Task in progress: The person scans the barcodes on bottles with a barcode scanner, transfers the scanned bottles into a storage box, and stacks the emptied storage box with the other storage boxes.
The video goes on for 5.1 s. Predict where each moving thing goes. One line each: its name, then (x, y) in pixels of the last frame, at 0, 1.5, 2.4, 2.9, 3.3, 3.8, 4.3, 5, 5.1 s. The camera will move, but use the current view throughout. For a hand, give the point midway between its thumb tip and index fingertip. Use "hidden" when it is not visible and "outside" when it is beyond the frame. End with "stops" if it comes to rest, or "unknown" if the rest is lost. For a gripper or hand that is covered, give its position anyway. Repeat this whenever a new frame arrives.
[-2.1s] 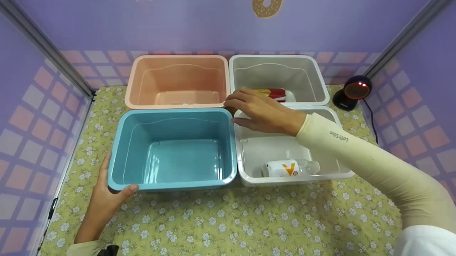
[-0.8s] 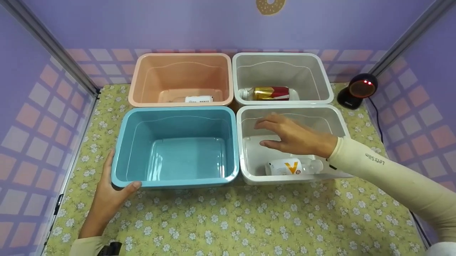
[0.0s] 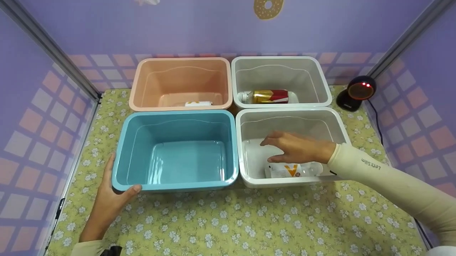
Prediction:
clear bottle with white and orange label: (292, 171) (292, 171) (284, 163) (279, 153) (281, 143) (284, 132) (287, 126) (294, 113) (296, 111)
right hand: (262, 151) (277, 168) (276, 160) (272, 151) (274, 140) (278, 128) (282, 123) (292, 112) (293, 109)

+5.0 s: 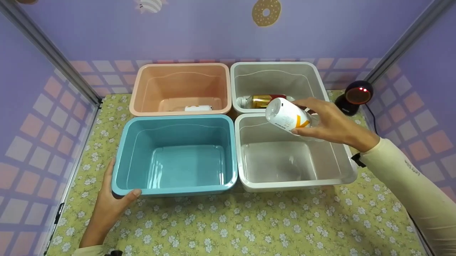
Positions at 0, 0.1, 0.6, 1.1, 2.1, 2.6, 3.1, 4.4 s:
clear bottle with white and orange label: (292, 117) (294, 115) (303, 106) (313, 101) (322, 100) (329, 99) (338, 100) (351, 109)
right hand: (290, 116) (292, 114) (303, 107) (313, 101) (321, 101) (328, 101) (336, 102) (350, 110)

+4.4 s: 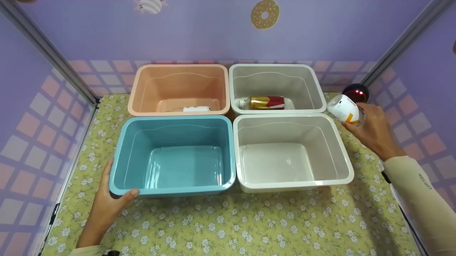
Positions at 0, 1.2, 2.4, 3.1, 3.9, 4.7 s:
clear bottle with white and orange label: (347, 111) (353, 116) (345, 108) (334, 107) (326, 103) (318, 100)
right hand: (346, 112) (353, 120) (346, 110) (335, 107) (327, 103) (319, 100)

